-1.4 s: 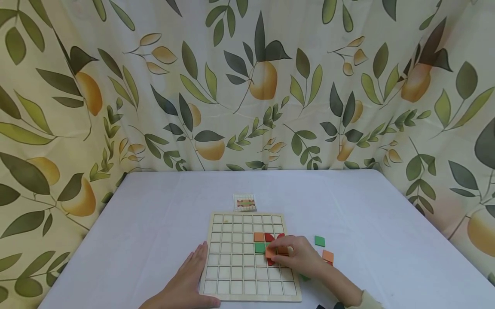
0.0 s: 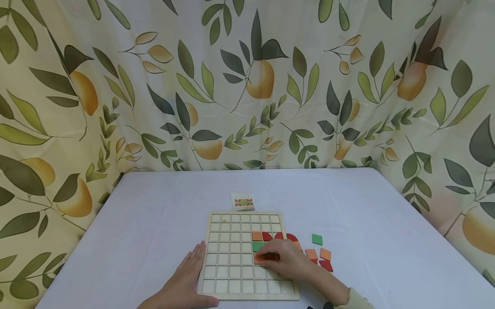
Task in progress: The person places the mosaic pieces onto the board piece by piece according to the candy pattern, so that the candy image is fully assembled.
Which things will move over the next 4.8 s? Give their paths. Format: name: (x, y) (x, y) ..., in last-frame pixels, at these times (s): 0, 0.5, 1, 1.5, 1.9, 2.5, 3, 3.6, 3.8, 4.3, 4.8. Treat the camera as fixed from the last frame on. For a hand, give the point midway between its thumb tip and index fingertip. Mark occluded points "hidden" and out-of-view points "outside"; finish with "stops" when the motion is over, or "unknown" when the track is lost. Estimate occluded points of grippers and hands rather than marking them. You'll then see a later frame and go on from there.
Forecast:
orange square tile: (298, 245) (298, 245) (298, 245) (297, 245) (296, 245) (294, 244) (297, 241) (301, 241) (302, 241) (303, 240) (294, 235)
right hand: (266, 259) (265, 260) (265, 260) (277, 253) (291, 249) (297, 243) (302, 240) (306, 240) (307, 239) (308, 240) (300, 233)

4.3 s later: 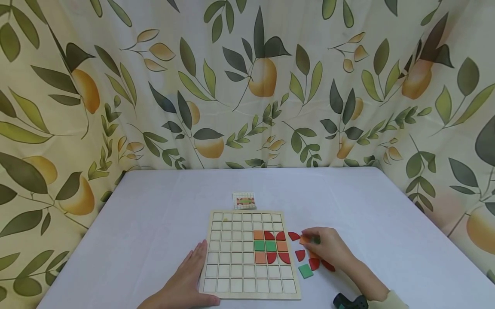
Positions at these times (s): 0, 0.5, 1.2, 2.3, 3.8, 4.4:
orange square tile: (305, 239) (296, 234) (273, 228) (251, 234) stops
right hand: (310, 239) (302, 233) (279, 228) (256, 232) (254, 235) (264, 232)

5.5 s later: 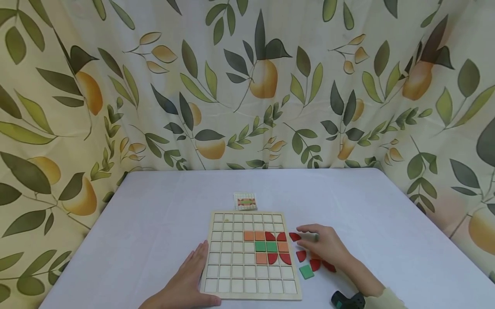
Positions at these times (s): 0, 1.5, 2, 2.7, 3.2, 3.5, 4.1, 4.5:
green square tile: (317, 238) (320, 238) (320, 239) (317, 236) (304, 231) (293, 229) (276, 228) (265, 228)
right hand: (304, 235) (326, 237) (326, 238) (323, 235) (310, 230) (299, 228) (282, 227) (271, 227)

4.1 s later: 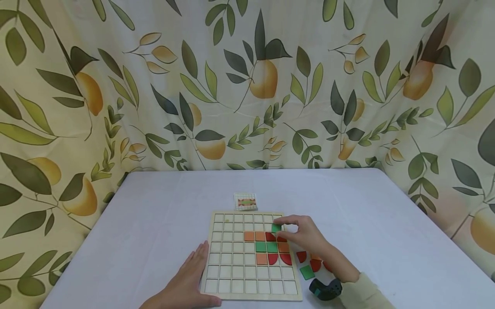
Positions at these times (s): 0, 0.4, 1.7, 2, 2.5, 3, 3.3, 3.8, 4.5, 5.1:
green square tile: (276, 228) (265, 228) (249, 245) stops
right hand: (282, 227) (271, 228) (255, 243) (256, 244) (256, 245) (255, 246) (255, 246) (255, 246) (255, 246) (264, 251)

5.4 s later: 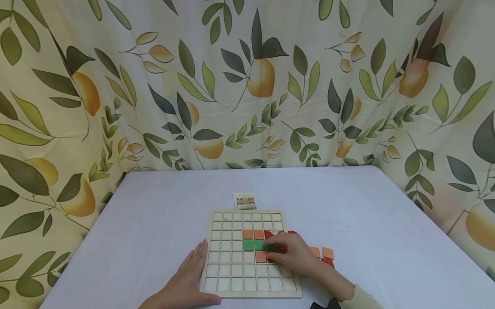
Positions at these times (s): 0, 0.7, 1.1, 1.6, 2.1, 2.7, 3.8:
orange square tile: (328, 253) (328, 253) (328, 253) (328, 253) (327, 251) (327, 249) (317, 246)
right hand: (273, 249) (301, 244) (312, 244) (326, 247) (330, 248) (330, 247) (323, 244)

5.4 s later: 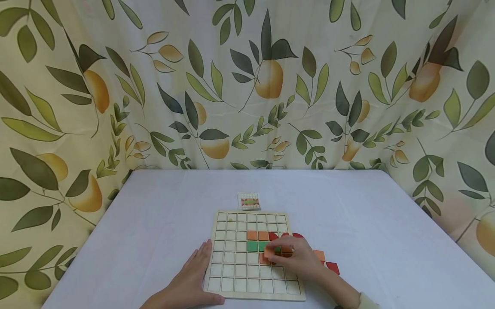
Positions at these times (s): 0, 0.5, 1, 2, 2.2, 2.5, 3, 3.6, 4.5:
orange square tile: (269, 252) (260, 253) (255, 255) stops
right hand: (276, 252) (266, 252) (261, 255) (259, 257) (258, 257) (261, 256) (291, 241) (304, 236) (306, 235)

